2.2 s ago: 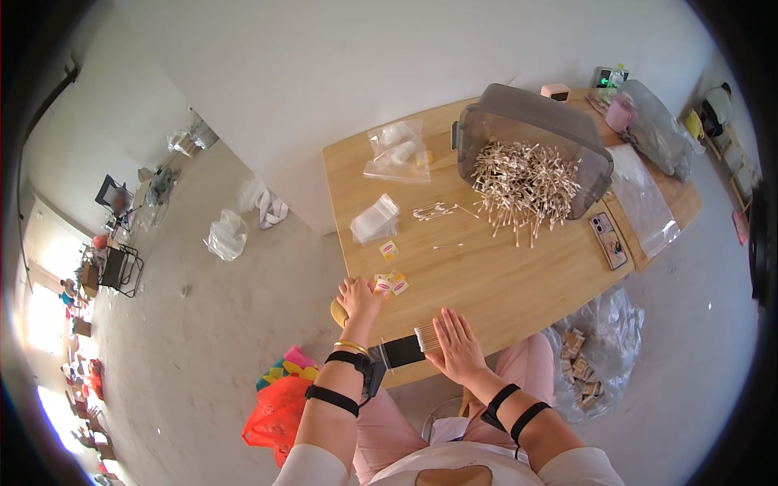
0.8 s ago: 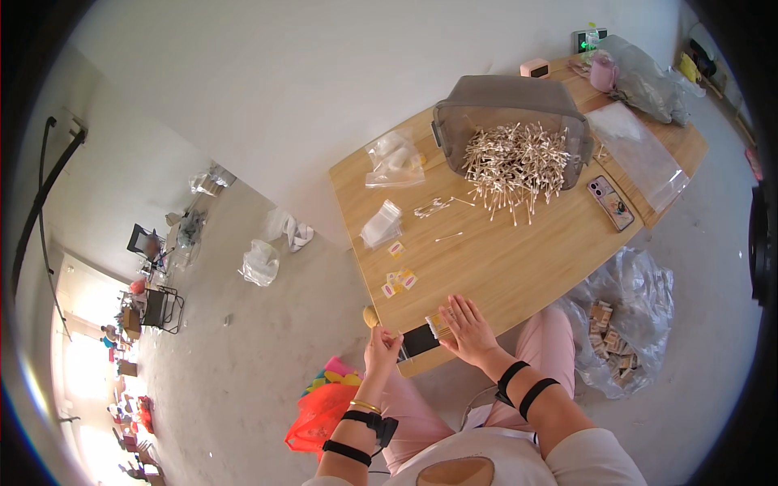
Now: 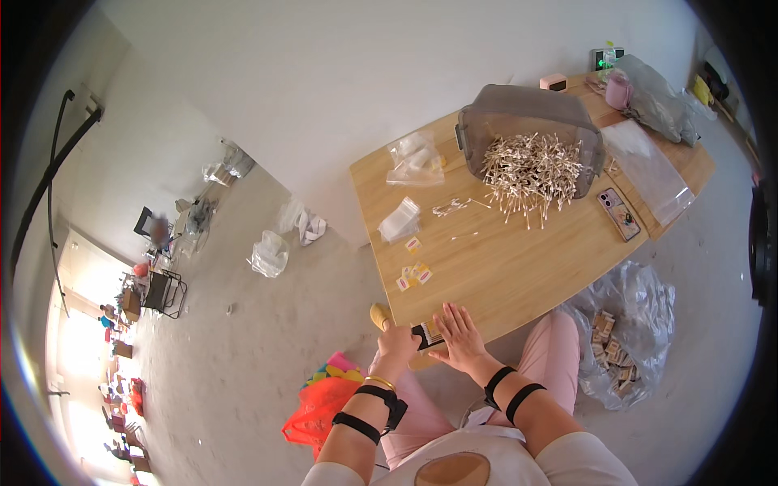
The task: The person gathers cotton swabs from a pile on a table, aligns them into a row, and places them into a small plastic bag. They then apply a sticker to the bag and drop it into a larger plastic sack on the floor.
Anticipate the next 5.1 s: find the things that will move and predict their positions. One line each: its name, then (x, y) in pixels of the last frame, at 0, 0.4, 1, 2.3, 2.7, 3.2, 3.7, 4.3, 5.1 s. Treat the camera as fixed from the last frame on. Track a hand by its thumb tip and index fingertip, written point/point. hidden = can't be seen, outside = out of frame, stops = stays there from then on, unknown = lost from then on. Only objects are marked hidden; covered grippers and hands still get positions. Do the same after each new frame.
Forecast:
aligned row of cotton swabs: (432, 333) (420, 336) (418, 338) (403, 344) stops
small clear plastic bag: (413, 339) (415, 339) (405, 341) (394, 343) stops
small bunch of cotton swabs: (451, 207) (451, 207) (451, 207) (451, 207) (449, 214) (457, 242) (466, 269) (476, 305) (479, 307)
left hand: (415, 341)/(406, 339) (418, 340)/(413, 342) (412, 345)/(400, 344) (471, 323)/(458, 298) (473, 329)/(460, 302) (472, 326)/(459, 301) (478, 325)/(465, 296) (481, 319)/(463, 291) (483, 324)/(469, 296)
right hand: (431, 353)/(437, 314) (420, 358)/(423, 322) (431, 351)/(435, 315) (474, 225)/(474, 224) (459, 207)/(456, 203) (469, 237)/(468, 236) (474, 294)/(472, 292) (501, 253)/(505, 245) (526, 226)/(532, 218)

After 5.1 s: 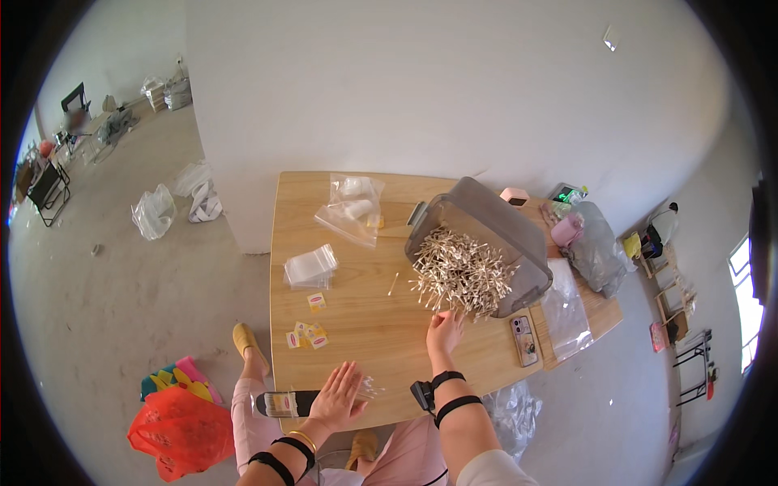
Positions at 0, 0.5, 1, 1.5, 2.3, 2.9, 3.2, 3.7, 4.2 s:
small bunch of cotton swabs: (368, 388) (368, 380) (370, 380) (363, 389) (358, 388) (348, 391) (348, 391) (358, 389) (347, 390)
left hand: (366, 403)/(360, 372) (366, 399)/(361, 367) (365, 400)/(358, 368) (363, 413)/(356, 381) (358, 398)/(346, 369) (344, 374)/(338, 373) (338, 374)/(335, 373) (345, 392)/(343, 379) (347, 408)/(323, 375)
right hand: (433, 319)/(441, 314) (377, 369)/(375, 365) (386, 366)/(385, 363) (373, 383)/(370, 369) (386, 380)/(385, 370) (382, 381)/(381, 372) (380, 381)/(380, 371) (378, 381)/(380, 370) (352, 406)/(366, 373)

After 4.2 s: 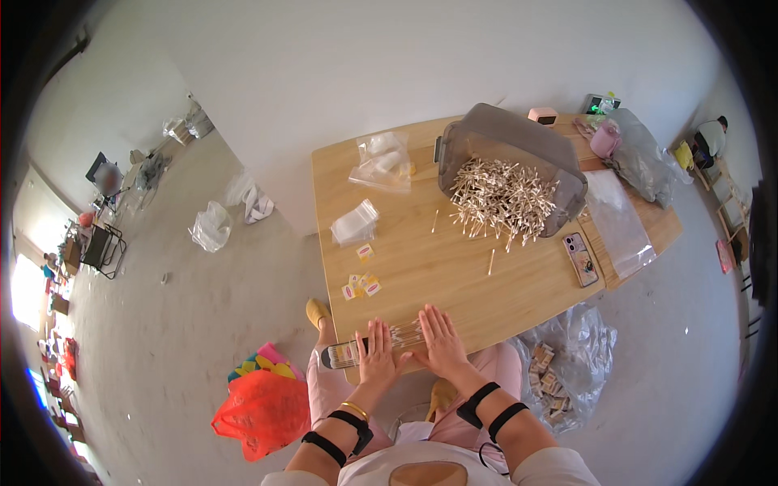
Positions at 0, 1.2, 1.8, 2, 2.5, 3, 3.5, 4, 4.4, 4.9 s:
small bunch of cotton swabs: (406, 335) (406, 331) (405, 333) (402, 335) (403, 335) (401, 335) (399, 336) (374, 348) (370, 348) (359, 351)
left hand: (409, 354)/(383, 325) (412, 346)/(388, 317) (402, 330)/(394, 312) (396, 321)/(394, 318) (397, 321)/(395, 320) (393, 303)/(385, 289) (415, 351)/(386, 325) (333, 344)/(325, 344) (339, 334)/(343, 351) (339, 334)/(345, 348)

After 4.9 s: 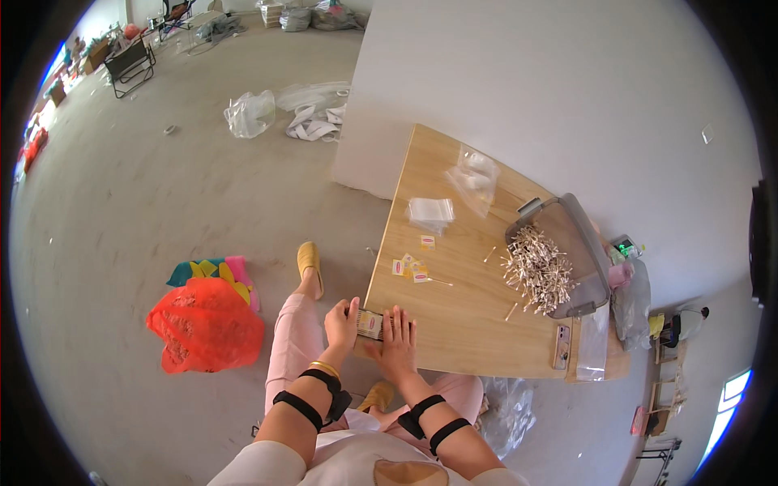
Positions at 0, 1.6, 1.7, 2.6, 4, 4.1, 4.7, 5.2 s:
small bunch of cotton swabs: (378, 327) (367, 324) stops
left hand: (357, 298)/(350, 313) (351, 300)/(344, 310) (351, 299)/(344, 309) (297, 320)/(295, 314) (322, 277)/(332, 273) (317, 278)/(327, 274) (299, 286)/(308, 280) (292, 299)/(299, 293)
right hand: (368, 341)/(391, 311) (357, 341)/(388, 312) (357, 341)/(387, 312) (446, 353)/(449, 339) (430, 432)/(426, 435) (431, 436)/(425, 439) (424, 436)/(419, 439) (421, 437)/(420, 440)

